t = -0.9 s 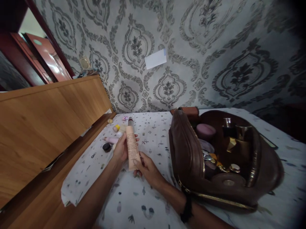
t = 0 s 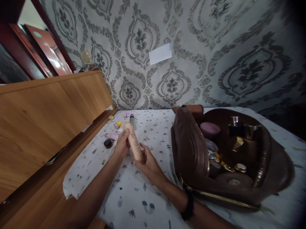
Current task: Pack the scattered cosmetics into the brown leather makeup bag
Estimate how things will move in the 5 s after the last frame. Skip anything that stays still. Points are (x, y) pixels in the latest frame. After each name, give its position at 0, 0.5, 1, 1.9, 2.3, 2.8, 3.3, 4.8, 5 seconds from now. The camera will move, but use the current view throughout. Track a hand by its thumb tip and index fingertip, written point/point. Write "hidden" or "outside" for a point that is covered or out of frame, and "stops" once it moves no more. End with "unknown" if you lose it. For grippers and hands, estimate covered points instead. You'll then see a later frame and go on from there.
peach cosmetic tube: (134, 143) (134, 147) (135, 147) (141, 138) (140, 138) (137, 140) (138, 134) (204, 118) (202, 121)
left hand: (128, 129)/(130, 130) (125, 125)/(131, 127) (127, 125)/(131, 128) (137, 136)/(134, 125) (135, 147)/(147, 142) (143, 143)/(140, 135) (146, 132)/(139, 128) (214, 118)/(220, 98) (209, 123)/(213, 107)
right hand: (134, 161)/(137, 145) (137, 151)/(134, 151) (139, 150)/(134, 152) (143, 149)/(139, 148) (139, 151)/(138, 149) (134, 159)/(142, 139) (139, 151)/(143, 140) (140, 150)/(140, 150) (139, 149)/(140, 151)

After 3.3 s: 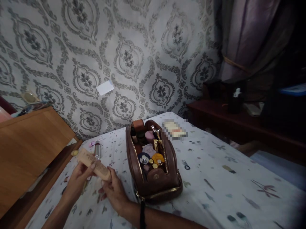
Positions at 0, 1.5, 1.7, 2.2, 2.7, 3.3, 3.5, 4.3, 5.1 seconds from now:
peach cosmetic tube: (94, 165) (138, 132) (139, 134) (139, 137) stops
left hand: (95, 161)/(95, 158) (142, 130)/(142, 116) (142, 134)/(142, 122) (142, 135)/(143, 124) (143, 137)/(147, 125) (146, 134)/(147, 121) (146, 134)/(147, 120) (146, 134)/(148, 123) (143, 132)/(142, 123)
right hand: (99, 183)/(105, 167) (100, 180)/(101, 181) (98, 180)/(101, 182) (98, 181)/(101, 185) (95, 180)/(100, 186) stops

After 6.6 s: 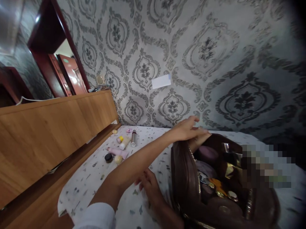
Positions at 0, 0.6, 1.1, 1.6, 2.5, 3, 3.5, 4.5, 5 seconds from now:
small pink jar with yellow lid: (120, 139) (120, 139) (120, 139) (120, 139) (120, 139) (120, 138) (116, 138) (140, 165) (140, 166)
right hand: (137, 168)/(135, 173) (137, 167)/(136, 171) (139, 176)/(142, 162) (139, 173)/(145, 159) (137, 172)/(139, 165) (136, 171)/(138, 165) (136, 171)/(137, 168) (139, 164)/(141, 163) (143, 161)/(141, 168)

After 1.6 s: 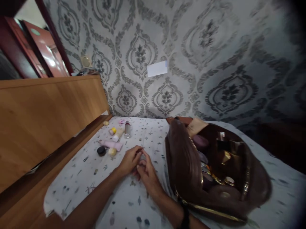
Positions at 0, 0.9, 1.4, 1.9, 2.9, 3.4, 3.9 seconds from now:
small pink jar with yellow lid: (113, 130) (113, 130) (112, 130) (108, 130) (137, 157) (137, 159) (146, 142)
left hand: (141, 152)/(144, 151) (107, 138)/(108, 140) (115, 131)/(114, 127) (113, 133)/(111, 127) (135, 164)/(137, 152) (135, 162)/(138, 153) (145, 142)/(145, 136)
right hand: (136, 165)/(141, 150) (135, 165)/(136, 156) (134, 164)/(134, 158) (133, 164)/(133, 160) (137, 157)/(137, 155) (142, 154)/(138, 160) (152, 154)/(139, 157)

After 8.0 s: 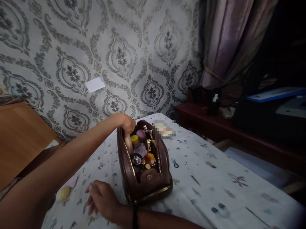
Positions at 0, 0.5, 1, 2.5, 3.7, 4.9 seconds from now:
peach cosmetic tube: (128, 141) (128, 141) (128, 139) (126, 127) (128, 142) (131, 140)
left hand: (126, 139)/(129, 137) (130, 135)/(135, 130) (126, 133)/(128, 131) (137, 145)/(140, 140) (129, 142)/(131, 130) (130, 137)/(137, 126)

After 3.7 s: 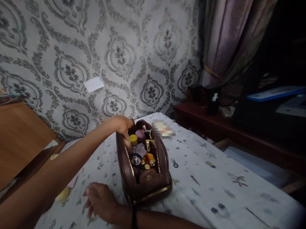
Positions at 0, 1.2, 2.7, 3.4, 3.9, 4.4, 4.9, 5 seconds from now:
peach cosmetic tube: (128, 142) (130, 140) (127, 132) stops
left hand: (128, 142)/(130, 130) (129, 137)/(136, 126) (96, 171)/(99, 165) (94, 173)/(97, 169) (69, 164)/(74, 161) unknown
right hand: (86, 190)/(84, 199) (85, 189)/(85, 198) (82, 188)/(84, 198) (78, 190)/(83, 199) (77, 190)/(83, 200) (81, 187)/(82, 202) stops

